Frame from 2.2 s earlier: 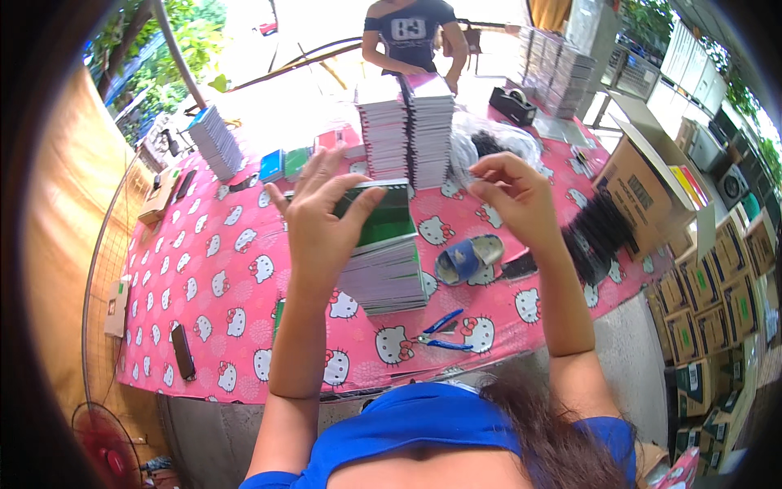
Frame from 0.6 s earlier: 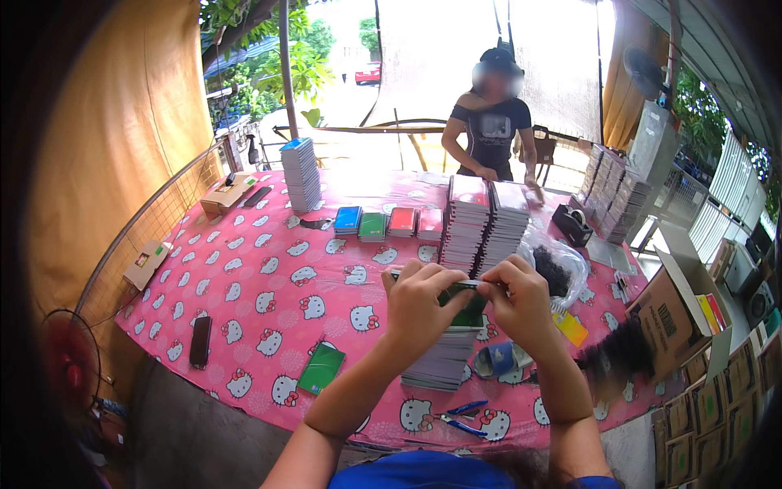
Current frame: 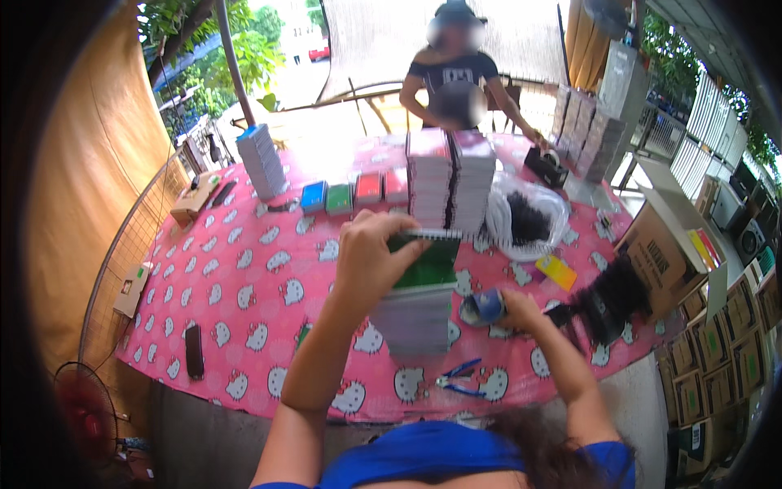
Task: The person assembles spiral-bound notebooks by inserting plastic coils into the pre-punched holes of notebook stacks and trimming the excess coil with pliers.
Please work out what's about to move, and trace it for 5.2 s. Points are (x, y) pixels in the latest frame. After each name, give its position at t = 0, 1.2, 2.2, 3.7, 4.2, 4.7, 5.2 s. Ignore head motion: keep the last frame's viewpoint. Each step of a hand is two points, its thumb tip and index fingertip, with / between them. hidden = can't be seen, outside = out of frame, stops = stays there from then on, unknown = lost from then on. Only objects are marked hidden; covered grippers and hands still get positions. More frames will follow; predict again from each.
green notebook: (413, 251) (418, 243) (408, 261) (245, 307) (333, 333) (322, 352) (319, 351)
blue slide sandal: (489, 307) (445, 194) (484, 295) (495, 306) stops
black spiral coil: (483, 240) (468, 231) (435, 243) (249, 303) (317, 335) (303, 352) (301, 351)
left hand: (421, 247)/(413, 231) (405, 242)/(388, 214) (387, 239)/(378, 230) (238, 330)/(225, 323) (322, 357)/(308, 319) (325, 380)/(302, 351) (319, 382)/(307, 361)
right hand: (495, 330)/(499, 297) (478, 215)/(455, 178) (501, 311)/(503, 280) (466, 381)/(471, 360) (379, 383)/(373, 362) (333, 357)/(333, 331) (329, 344)/(322, 321)

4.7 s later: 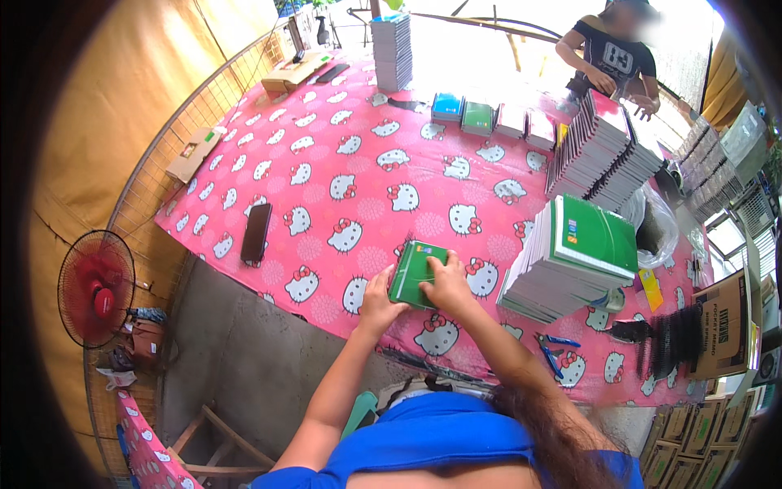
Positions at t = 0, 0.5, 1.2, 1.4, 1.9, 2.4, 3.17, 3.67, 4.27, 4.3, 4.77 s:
green notebook: (418, 274) (419, 273) (453, 278) stops
green notebook: (596, 235) (596, 235) (596, 235) (596, 235) (596, 235) (596, 235) (596, 235) (596, 235) (598, 234) (600, 233) (658, 240)
black spiral coil: (400, 269) (402, 269) (414, 318) hidden hidden hidden hidden hidden hidden hidden hidden
black spiral coil: hidden hidden hidden hidden hidden hidden (641, 352) (652, 342) (654, 255) (654, 254) (652, 293)
left hand: (407, 304)/(394, 266) (401, 306)/(396, 278) (513, 145)/(518, 98) (669, 440)/(729, 420) unknown
right hand: (425, 283)/(435, 255) (434, 269)/(435, 241) unknown

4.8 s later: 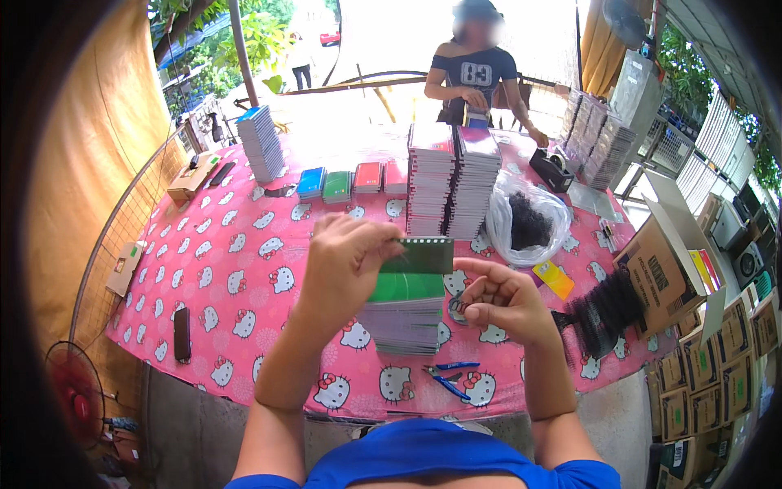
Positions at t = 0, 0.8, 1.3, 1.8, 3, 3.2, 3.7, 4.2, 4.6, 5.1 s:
green notebook: (401, 256) (405, 252) (404, 251) (401, 251) (420, 237) (411, 239) (407, 227) (437, 177) (510, 163) (514, 147)
blue-handled cutting pliers: (448, 375) (448, 375) (448, 375) (448, 375) (448, 375) (450, 371) (504, 254) (509, 193) (559, 196) (548, 258)
black spiral coil: (479, 297) (495, 249) (488, 241) (483, 241) (508, 222) (507, 227) (500, 207) (512, 166) (510, 177) (507, 191)
left hand: (396, 247)/(396, 236) (415, 243)/(409, 224) (418, 242)/(412, 227) (416, 240)/(411, 226) (437, 230)/(435, 200) (453, 228)/(455, 192) (453, 217)/(455, 195) (481, 169)/(479, 157) (548, 176)/(545, 164) (553, 156)/(552, 150)
right hand: (466, 307)/(459, 260) (471, 261)/(471, 230) (468, 236)/(457, 228) (457, 244)/(453, 235) (475, 321)/(486, 289) (451, 377)/(455, 351) (494, 273)/(508, 239) (502, 194)/(517, 171) (547, 188)/(551, 202) (538, 261)/(550, 257)

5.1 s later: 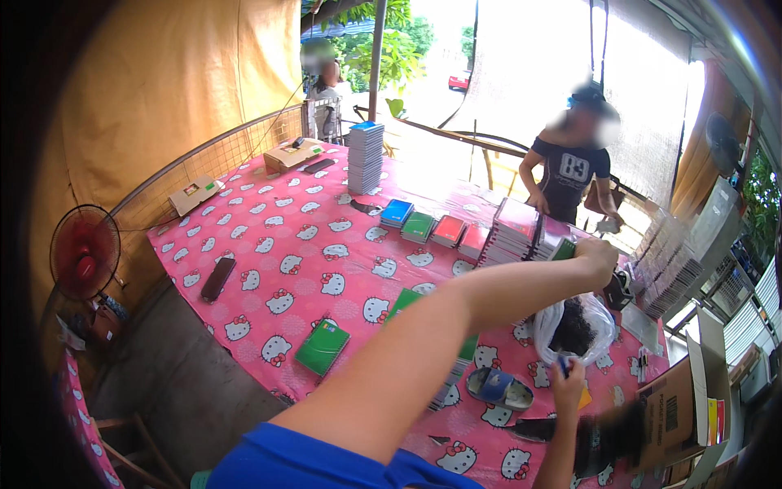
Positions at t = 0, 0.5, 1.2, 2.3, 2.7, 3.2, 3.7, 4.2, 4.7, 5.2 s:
green notebook: (567, 252) (447, 275) (433, 312) (444, 313) (444, 313) (454, 311) (461, 313) (451, 305) (451, 305) (441, 316)
blue slide sandal: (499, 389) (499, 389) (499, 389) (499, 389) (499, 389) (493, 384) (586, 274) (524, 271) (473, 271) (471, 392)
blue-handled cutting pliers: (563, 364) (444, 447) stops
black spiral coil: (539, 292) (527, 306) (504, 320) (493, 318) (490, 322) (516, 328) (515, 325) (485, 303) (460, 289) (461, 335)
left hand: (599, 270)/(601, 264) (492, 303)/(504, 289) (465, 317)/(466, 301) (455, 315)/(459, 300) (456, 314)/(462, 299) (457, 307)/(460, 288) (465, 307)/(462, 282) (443, 295)/(445, 262) (414, 288)/(416, 263) (431, 365)/(422, 359)
right hand: (553, 365)/(566, 365) (470, 430)/(491, 407) (488, 318)/(498, 310) (484, 310)/(493, 308) (481, 313)/(489, 309) (495, 407)/(510, 386) (541, 311)/(539, 279) (521, 304)/(514, 267) (499, 296)/(503, 266) (435, 446)/(453, 424)

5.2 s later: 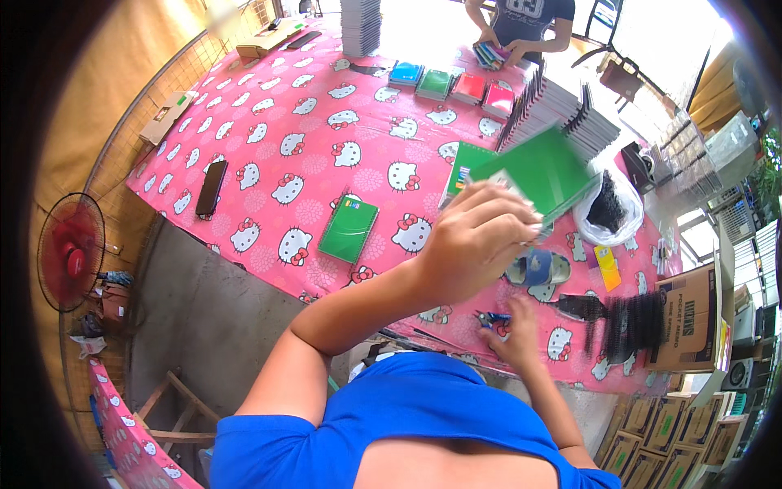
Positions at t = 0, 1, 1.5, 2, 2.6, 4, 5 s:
green notebook: (535, 177) (510, 200) (344, 226) stops
green notebook: (474, 171) (474, 171) (474, 171) (554, 156) (529, 179) (545, 177) (538, 175)
blue-handled cutting pliers: (494, 322) (512, 301) (500, 325) stops
black spiral coil: (569, 203) (539, 217) (326, 220) hidden hidden hidden (330, 220)
black spiral coil: hidden hidden hidden hidden hidden (599, 198) (587, 186)
left hand: (528, 237)/(527, 231) (506, 240)/(503, 241) (324, 231)/(310, 232) (453, 145)/(424, 92) (537, 160)/(534, 144) (549, 175)/(551, 156) (558, 179)/(552, 165)
right hand: (489, 326)/(507, 300) (527, 287)/(503, 276) (521, 282)/(534, 270) (570, 186)/(584, 169) (560, 227)/(575, 212) (588, 192)/(586, 178) (570, 180)/(581, 175)

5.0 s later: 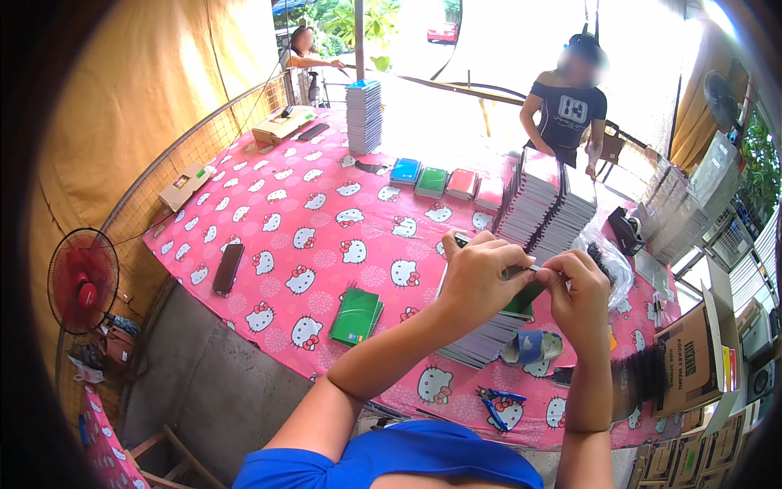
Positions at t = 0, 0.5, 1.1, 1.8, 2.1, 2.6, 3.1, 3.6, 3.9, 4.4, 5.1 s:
green notebook: (503, 279) (511, 276) (507, 277) (519, 276) (511, 273) (511, 269) (488, 256) (492, 287) (499, 291) (343, 313) (360, 320)
green notebook: (493, 297) (493, 297) (493, 297) (493, 297) (493, 297) (493, 297) (493, 297) (493, 297) (493, 297) (493, 297) (483, 283)
blue slide sandal: (532, 348) (532, 348) (534, 339) (562, 239) (573, 216) (531, 221) (532, 341) stops
blue-handled cutting pliers: (496, 402) (496, 402) (496, 402) (496, 402) (496, 402) (496, 402) (496, 402) (524, 361) (506, 364) (491, 398) (491, 398)
black spiral coil: (556, 275) (566, 288) (563, 280) (553, 269) (534, 255) (525, 257) (513, 246) (512, 293) (516, 297) hidden hidden
black spiral coil: hidden hidden hidden hidden hidden hidden hidden hidden hidden (569, 374) (592, 370)
left hand: (531, 274)/(525, 262) (523, 281)/(519, 266) (530, 277)/(522, 247) (528, 269)/(524, 226) (493, 251)/(485, 217) (476, 251)/(472, 224) (497, 290)/(495, 281) (492, 319)/(497, 308) (487, 319)/(491, 314) (355, 273)/(361, 261) (488, 272)/(494, 258)
right hand: (541, 273)/(551, 266) (571, 254)/(570, 255) (545, 352)/(550, 330) (579, 266)/(571, 230) (562, 249)/(555, 220) (538, 246)/(538, 221) (508, 382)/(531, 357) (511, 373)/(539, 346) (511, 356)/(497, 348) (548, 379)/(564, 371) (599, 349)/(603, 341)

